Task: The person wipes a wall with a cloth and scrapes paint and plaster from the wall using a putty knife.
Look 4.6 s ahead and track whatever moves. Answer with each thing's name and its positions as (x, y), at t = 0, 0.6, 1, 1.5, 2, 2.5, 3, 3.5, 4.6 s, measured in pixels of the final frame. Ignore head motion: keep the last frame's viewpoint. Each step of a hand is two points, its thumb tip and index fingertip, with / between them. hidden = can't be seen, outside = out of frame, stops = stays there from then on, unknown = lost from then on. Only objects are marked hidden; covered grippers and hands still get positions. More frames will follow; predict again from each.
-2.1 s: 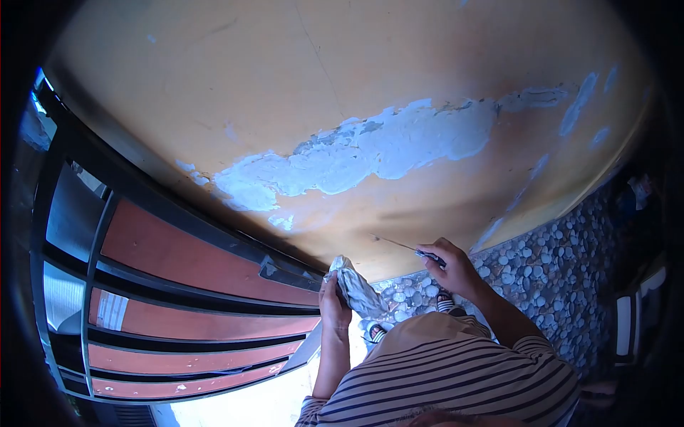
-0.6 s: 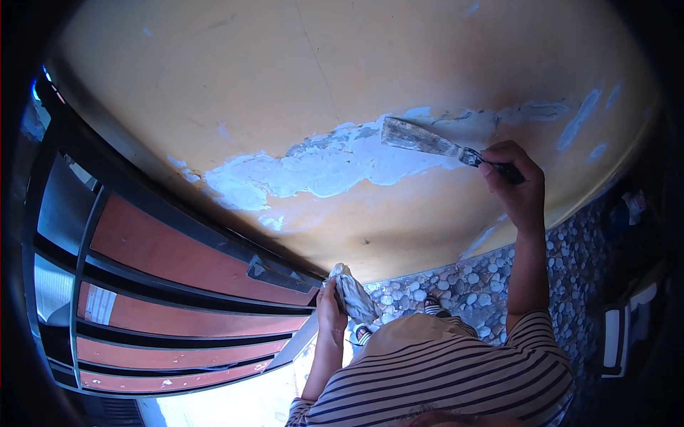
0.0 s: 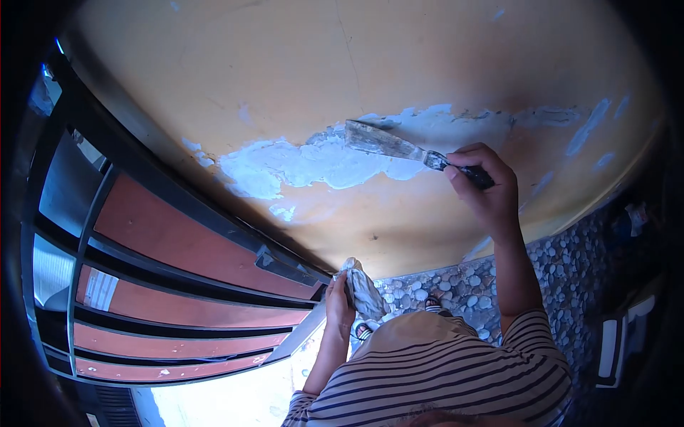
metal putty knife with black handle: (415, 154) (327, 181) (371, 255) (373, 317) (439, 298) (435, 223) (435, 182) (427, 176) (424, 180)
crumpled grey-white cloth: (362, 289) (354, 296) (338, 309) (356, 335) (380, 362) (369, 319) (343, 296) (357, 292) (357, 294)
left hand: (344, 272)/(350, 269) (338, 280)/(343, 279) (321, 289)/(329, 286) (338, 317)/(345, 314) (358, 346)/(364, 343) (353, 301)/(357, 298) (330, 281)/(334, 279) (343, 277)/(348, 276) (342, 279)/(347, 277)
right hand: (450, 171)/(454, 162) (359, 200)/(361, 189) (394, 276)/(391, 266) (389, 328)/(380, 324) (467, 307)/(467, 297) (473, 235)/(480, 222) (468, 189)/(477, 182) (460, 180)/(472, 171) (457, 186)/(471, 177)

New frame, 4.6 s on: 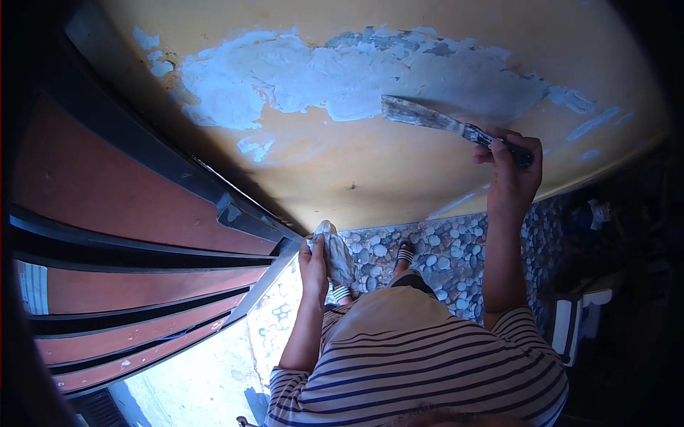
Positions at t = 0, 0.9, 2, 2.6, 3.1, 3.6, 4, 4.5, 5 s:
metal putty knife with black handle: (454, 126) (413, 132) (412, 127) (405, 122) (408, 119) (361, 125) (444, 124) (440, 111) (426, 107)
right hand: (495, 141)/(510, 135) (457, 144)/(470, 138) (457, 147)/(466, 140) (452, 142)/(462, 133) (451, 139)/(464, 131) (415, 140)/(429, 132) (481, 144)/(491, 139) (486, 136)/(496, 129) (479, 132)/(490, 125)

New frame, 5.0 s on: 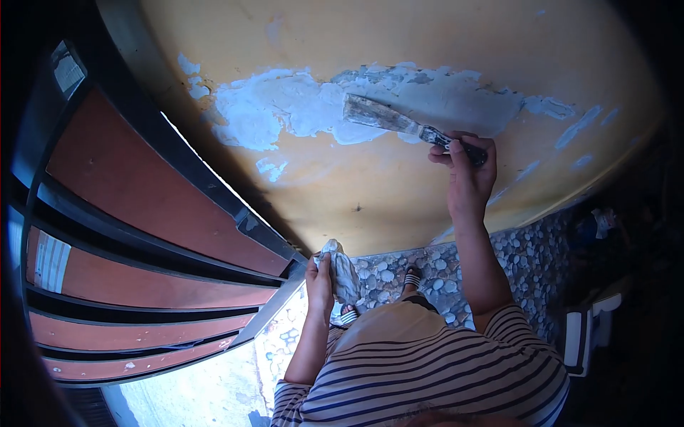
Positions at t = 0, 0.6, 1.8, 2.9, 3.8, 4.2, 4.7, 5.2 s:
metal putty knife with black handle: (414, 128) (443, 132) (371, 133) (527, 116) (523, 103) (519, 105) (522, 105) (509, 109)
crumpled grey-white cloth: (344, 272) (344, 273) (342, 273) (351, 271) (372, 281) (371, 281) (372, 279) (375, 277)
left hand: (325, 254)/(331, 253) (327, 255)/(331, 254) (324, 256)/(330, 253) (332, 253)/(335, 250) (351, 266)/(353, 263) stops
right hand: (459, 144)/(469, 138) (476, 150)/(484, 144) (420, 144)/(432, 134) (564, 130)/(570, 124) (556, 105)/(566, 97) (547, 107)/(561, 100) (550, 107)/(565, 98) (540, 112)/(557, 101)

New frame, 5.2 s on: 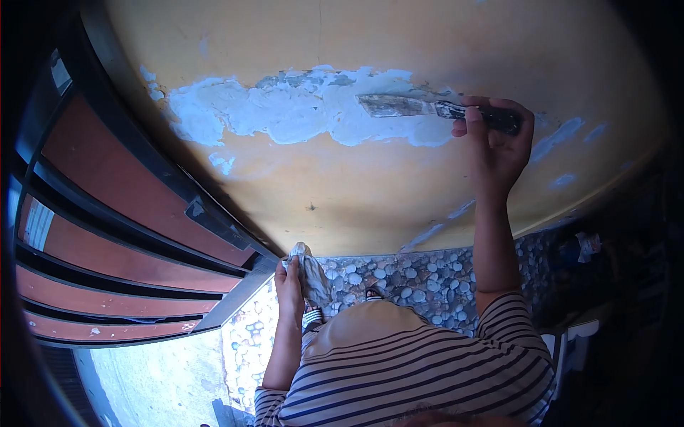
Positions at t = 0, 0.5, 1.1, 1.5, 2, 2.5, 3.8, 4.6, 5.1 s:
metal putty knife with black handle: (436, 109) (432, 104) (436, 109) (435, 111) (456, 114) (417, 122) (382, 138) (387, 240) (421, 221)
crumpled grey-white cloth: (313, 275) (311, 278) (312, 276) (314, 277) (313, 277) (317, 275) (309, 281) (330, 265) (334, 270)
left hand: (293, 258)/(297, 255) (292, 259)/(295, 256) (292, 259)/(294, 255) (294, 259)/(299, 256) (295, 258)/(298, 256) (298, 255)/(303, 254) (290, 263)/(294, 261) (311, 237)/(325, 235) (316, 247)/(325, 247)
right hand: (476, 111)/(500, 99) (471, 105)/(495, 95) (472, 109)/(496, 99) (472, 112)/(495, 103) (497, 120)/(512, 116) (454, 126)/(472, 119) (409, 128)/(423, 117) (409, 253)/(408, 244) (443, 243)/(432, 225)

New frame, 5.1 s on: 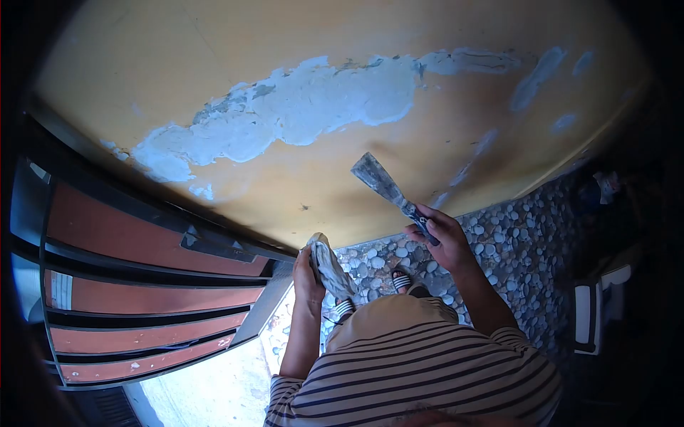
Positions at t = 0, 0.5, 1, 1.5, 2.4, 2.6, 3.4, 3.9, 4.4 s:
metal putty knife with black handle: (402, 202) (406, 160) (386, 141) (378, 140) (371, 134) (372, 143) (358, 138) (355, 147) (351, 143)
crumpled grey-white cloth: (331, 267) (328, 267) (323, 281) (322, 279) (320, 279) stops
left hand: (309, 248)/(319, 245) (304, 247)/(311, 244) (297, 266)/(305, 262) (295, 264)/(303, 260) (293, 264)/(302, 260) (289, 263)/(299, 257) stops
right hand: (430, 221)/(417, 203) (417, 179)/(414, 166) (393, 157)/(392, 146) (385, 157)/(384, 146) (378, 153)/(377, 143) (377, 159)/(378, 151) (364, 153)/(365, 145) (359, 161)/(360, 154) (356, 158)/(357, 152)

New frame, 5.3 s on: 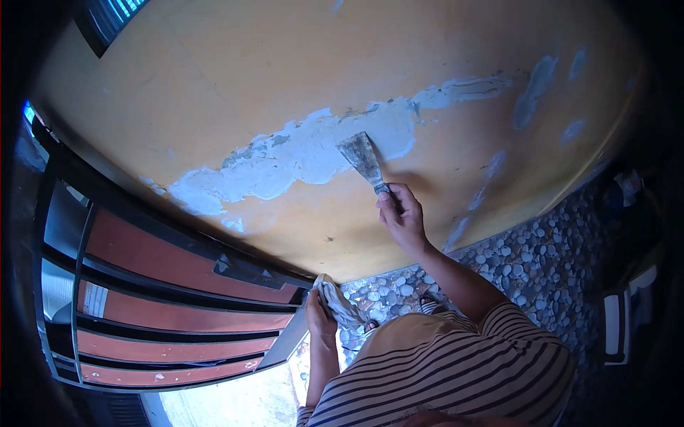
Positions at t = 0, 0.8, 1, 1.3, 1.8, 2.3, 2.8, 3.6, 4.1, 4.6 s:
metal putty knife with black handle: (377, 183) (377, 173) (380, 179) (380, 174) (389, 171) (396, 167) (408, 166) (421, 167) (420, 170) (416, 162)
crumpled grey-white cloth: (339, 302) (338, 302) (337, 300) (337, 302) (337, 299) (335, 298) (325, 342) (328, 329) (305, 210) (311, 226)
left hand: (313, 286)/(325, 282) (314, 288)/(324, 285) (313, 286)/(324, 283) (311, 287)/(322, 284) (314, 286)/(325, 283) (313, 281)/(320, 278) (319, 322)/(316, 325) (323, 309)/(318, 309) (315, 193)/(315, 206) (309, 194)/(311, 205)
right hand: (379, 193)/(380, 191) (381, 187)/(379, 189) (385, 191)/(383, 193) (385, 188)/(382, 190) (394, 184)/(390, 188) (400, 180)/(396, 184) (412, 178)/(408, 181) (426, 178)/(422, 184) (423, 178)/(419, 188) (421, 174)/(415, 180)

